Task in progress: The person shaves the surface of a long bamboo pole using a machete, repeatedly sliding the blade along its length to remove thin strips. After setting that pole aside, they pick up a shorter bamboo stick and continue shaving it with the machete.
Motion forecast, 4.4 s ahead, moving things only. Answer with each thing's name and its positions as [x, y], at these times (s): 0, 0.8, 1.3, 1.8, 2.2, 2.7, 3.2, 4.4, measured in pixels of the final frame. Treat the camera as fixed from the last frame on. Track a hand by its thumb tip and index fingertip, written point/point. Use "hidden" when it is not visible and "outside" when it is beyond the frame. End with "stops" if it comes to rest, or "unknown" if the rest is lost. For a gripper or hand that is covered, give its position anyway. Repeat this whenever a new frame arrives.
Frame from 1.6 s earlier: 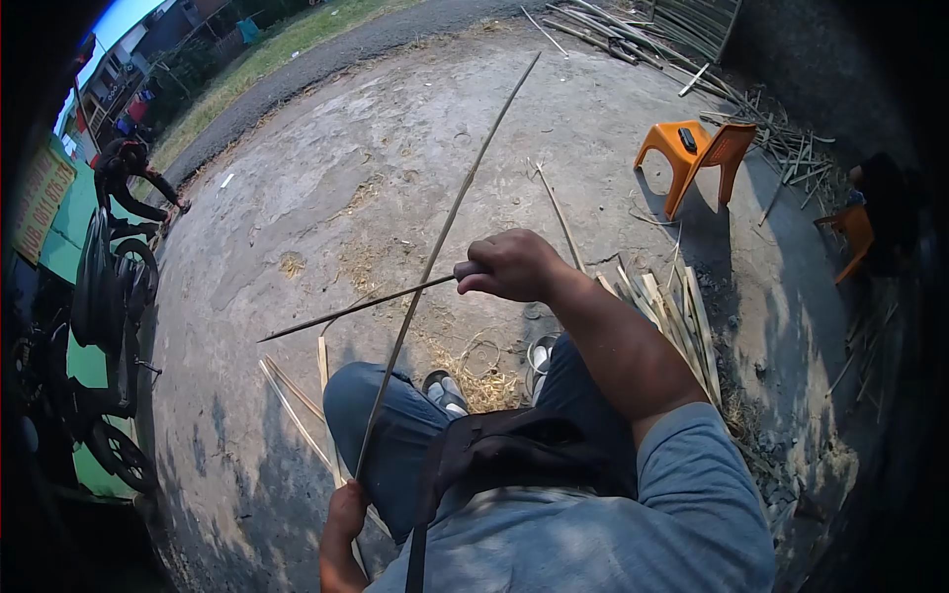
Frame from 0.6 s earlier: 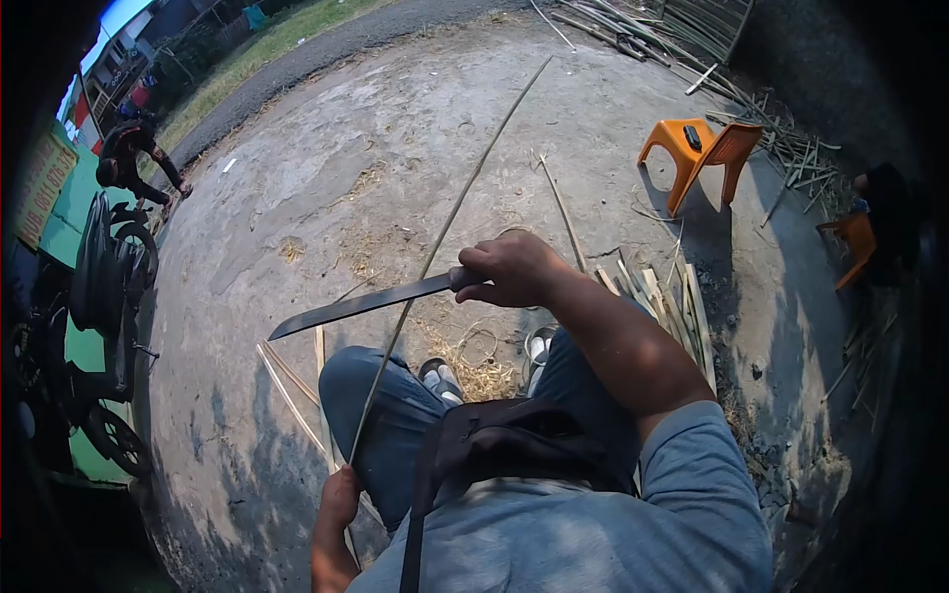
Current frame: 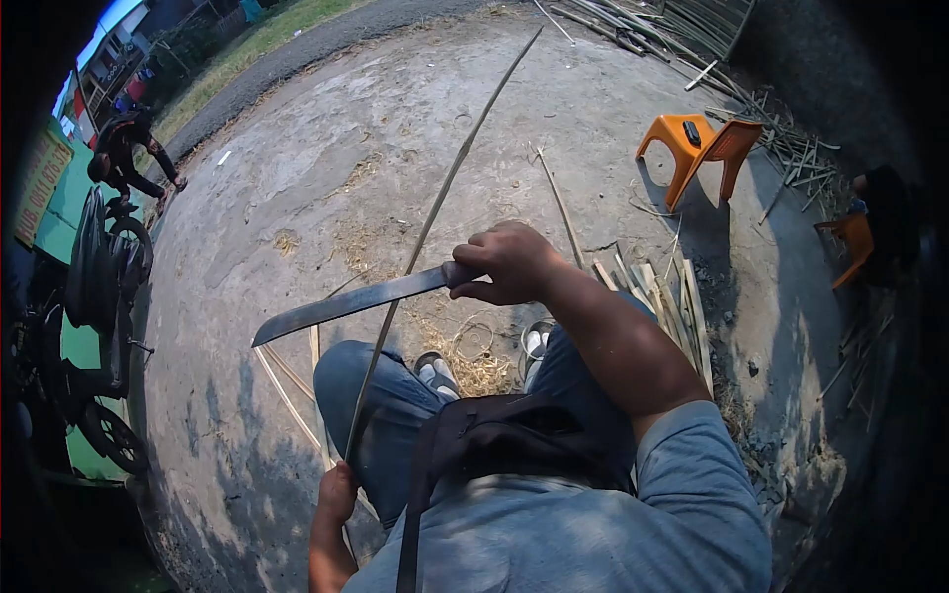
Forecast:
machete: [371, 295] [362, 282] [360, 311] [363, 309] [359, 291] [362, 263] [369, 236] [378, 212]
long thin bamboo strip: [421, 240] [405, 236] [405, 241] [404, 241] [404, 238] [404, 239] [400, 240] [406, 233]
right hand: [457, 294]/[473, 266] [453, 284]/[469, 258] [448, 303]/[461, 275] [444, 307]/[461, 279] [446, 300]/[466, 273] [452, 283]/[470, 260] [455, 264]/[474, 242] [465, 247]/[488, 231]

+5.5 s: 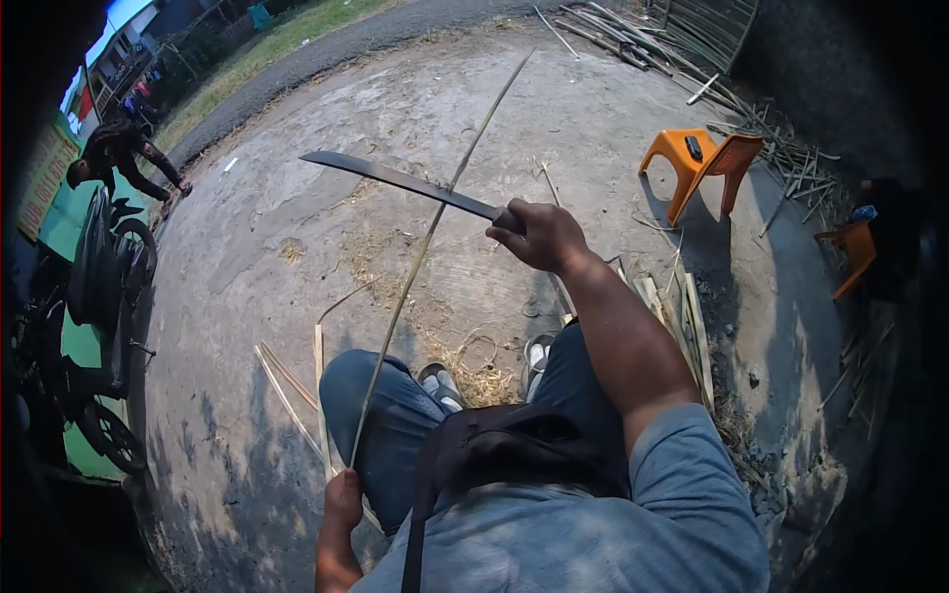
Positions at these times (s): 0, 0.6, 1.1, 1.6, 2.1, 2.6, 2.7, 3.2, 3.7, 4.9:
machete: [415, 184] [400, 209] [382, 282] [412, 189] [385, 251] [373, 284] [372, 311] [385, 243] [411, 194] [407, 200]
right hand: [491, 233]/[515, 225] [486, 243]/[508, 231] [468, 285]/[489, 262] [493, 240]/[516, 229] [478, 266]/[496, 247] [464, 294]/[484, 269] [457, 304]/[477, 275] [476, 275]/[499, 258] [480, 244]/[502, 237] [493, 242]/[514, 230]

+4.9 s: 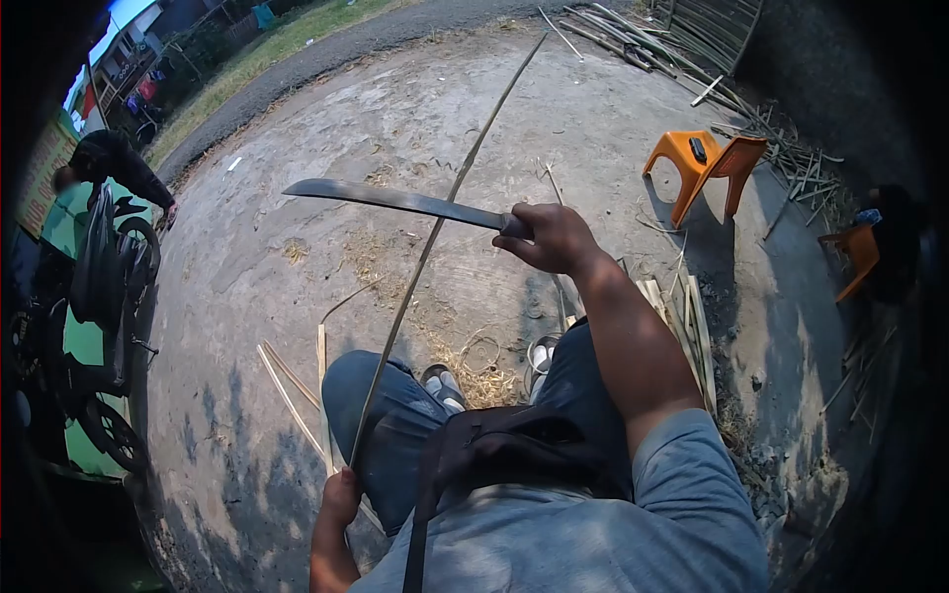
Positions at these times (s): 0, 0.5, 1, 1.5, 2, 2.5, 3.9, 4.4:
machete: [411, 202] [386, 266] [430, 171] [393, 240] [389, 252] [386, 235] [394, 260] [405, 212]
right hand: [497, 243]/[519, 232] [477, 284]/[501, 262] [504, 231]/[528, 224] [487, 265]/[510, 246] [482, 276]/[505, 256] [477, 267]/[501, 250] [484, 286]/[505, 264] [493, 259]/[518, 249]

